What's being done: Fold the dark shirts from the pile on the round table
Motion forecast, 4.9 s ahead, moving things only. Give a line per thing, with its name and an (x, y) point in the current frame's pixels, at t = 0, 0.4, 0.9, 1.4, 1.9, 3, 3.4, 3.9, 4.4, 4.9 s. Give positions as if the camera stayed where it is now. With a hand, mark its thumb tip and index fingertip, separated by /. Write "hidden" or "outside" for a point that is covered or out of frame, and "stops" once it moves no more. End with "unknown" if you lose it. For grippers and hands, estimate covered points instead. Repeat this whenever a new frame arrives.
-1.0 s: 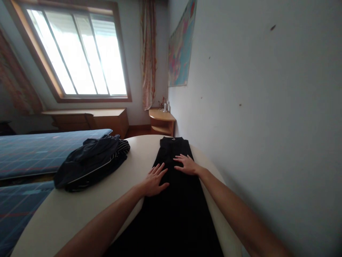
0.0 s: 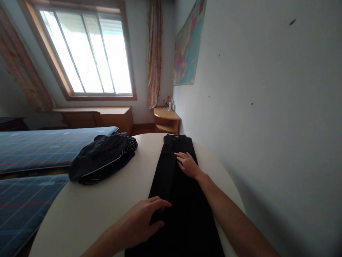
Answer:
black shirt: (179, 188) (179, 188) (179, 189) (179, 189) (179, 189) (179, 188) (177, 180) (176, 179) (177, 183) (176, 184)
left hand: (159, 227)/(171, 207) (165, 244)/(178, 234) (174, 247)/(175, 253) (178, 251)/(179, 254) outside/(193, 227) (167, 179)/(171, 165) stops
right hand: (178, 163)/(173, 160) (176, 162)/(174, 161) (174, 162)/(175, 163) (176, 161)/(173, 158) (178, 161)/(175, 158) (165, 148)/(164, 141) (161, 145)/(159, 143) (165, 141)/(163, 137) (169, 145)/(168, 141) (157, 147)/(160, 142)

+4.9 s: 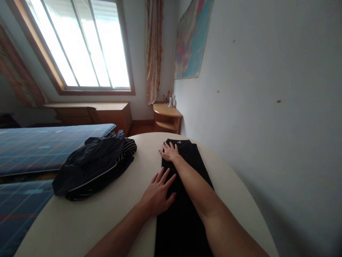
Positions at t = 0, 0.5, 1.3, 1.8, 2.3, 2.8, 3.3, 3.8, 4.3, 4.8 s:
left hand: (174, 194)/(177, 175) (173, 192)/(176, 175) (170, 179)/(175, 168) outside outside outside outside outside outside outside
right hand: (159, 150)/(162, 144) (181, 150)/(180, 148) (184, 167)/(186, 158) (184, 166)/(181, 159) (184, 163)/(181, 162) (182, 160)/(179, 160) (181, 164)/(177, 160) (179, 165)/(183, 156) (177, 169)/(182, 158) (177, 175)/(180, 164)

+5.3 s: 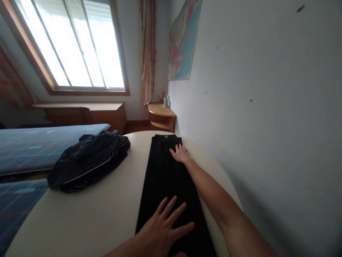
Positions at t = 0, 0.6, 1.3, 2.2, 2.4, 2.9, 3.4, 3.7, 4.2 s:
black shirt: (169, 184) (169, 184) (169, 190) (165, 172) stops
left hand: outside/(196, 225) outside/(196, 224) (168, 206)/(169, 185) (163, 194)/(168, 179) (163, 195)/(167, 180) (162, 224)/(167, 200) (162, 226)/(166, 198) (161, 242)/(169, 213) outside/(170, 246)
right hand: (170, 149)/(177, 145) (175, 150)/(176, 148) (167, 180)/(172, 166) (166, 175)/(167, 165) (167, 181)/(167, 168) (167, 192)/(165, 177) (166, 191)/(165, 176) (167, 194)/(162, 185) (168, 193)/(165, 194)

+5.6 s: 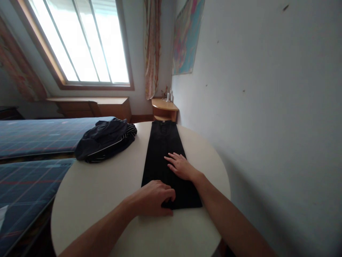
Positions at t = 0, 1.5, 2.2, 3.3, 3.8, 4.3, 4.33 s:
left hand: (171, 215)/(173, 204) (162, 213)/(165, 204) (163, 213)/(166, 205) (155, 207)/(164, 205) (148, 207)/(166, 203) (155, 156)/(162, 155) (155, 156)/(162, 155)
right hand: (168, 165)/(165, 157) (169, 172)/(169, 165) (176, 203)/(174, 201) (175, 202)/(168, 197) (182, 205)/(177, 198) (178, 155)/(172, 154) (178, 155)/(172, 154)

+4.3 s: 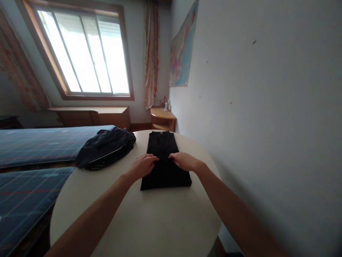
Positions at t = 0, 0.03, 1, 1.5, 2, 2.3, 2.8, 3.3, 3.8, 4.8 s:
black shirt: (164, 163) (164, 162) (163, 171) (163, 169) (161, 177) (161, 179) (161, 178) (159, 188) (159, 184) (160, 192)
left hand: (152, 162)/(159, 161) (152, 162)/(159, 161) (152, 179)/(154, 178) (152, 167)/(154, 166) (148, 181)/(150, 179) (148, 182)/(148, 181) (148, 169)/(149, 166) (144, 180)/(144, 178) (145, 171)/(146, 168) (144, 174)/(144, 171)
right hand: (174, 161)/(168, 160) (174, 161)/(168, 160) (171, 178)/(170, 176) (170, 167)/(169, 165) (171, 179)/(169, 176) (172, 178)/(169, 177) (169, 165)/(169, 164) (170, 174)/(169, 173) (169, 166)/(167, 163) (170, 169)/(170, 168)

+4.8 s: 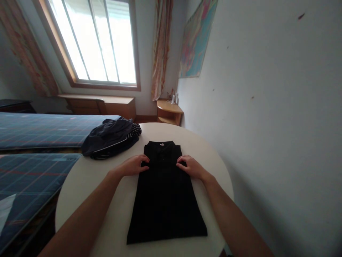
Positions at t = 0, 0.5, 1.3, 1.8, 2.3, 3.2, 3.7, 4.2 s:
black shirt: (165, 188) (166, 196) (165, 191) (165, 191) (165, 204) (165, 200) (164, 206) (165, 206)
left hand: (149, 168)/(149, 165) (151, 171)/(151, 169) (153, 164)/(156, 161) (156, 163)/(160, 162) (156, 176)/(159, 173) (154, 163)/(157, 160) (155, 173)/(157, 171) (156, 173)/(161, 171)
right hand: (177, 165)/(177, 164) (178, 170)/(179, 170) (178, 165)/(174, 163) (175, 165)/(172, 164) (175, 176)/(173, 174) (172, 162)/(170, 160) (173, 170)/(171, 167) (168, 172)/(166, 168)

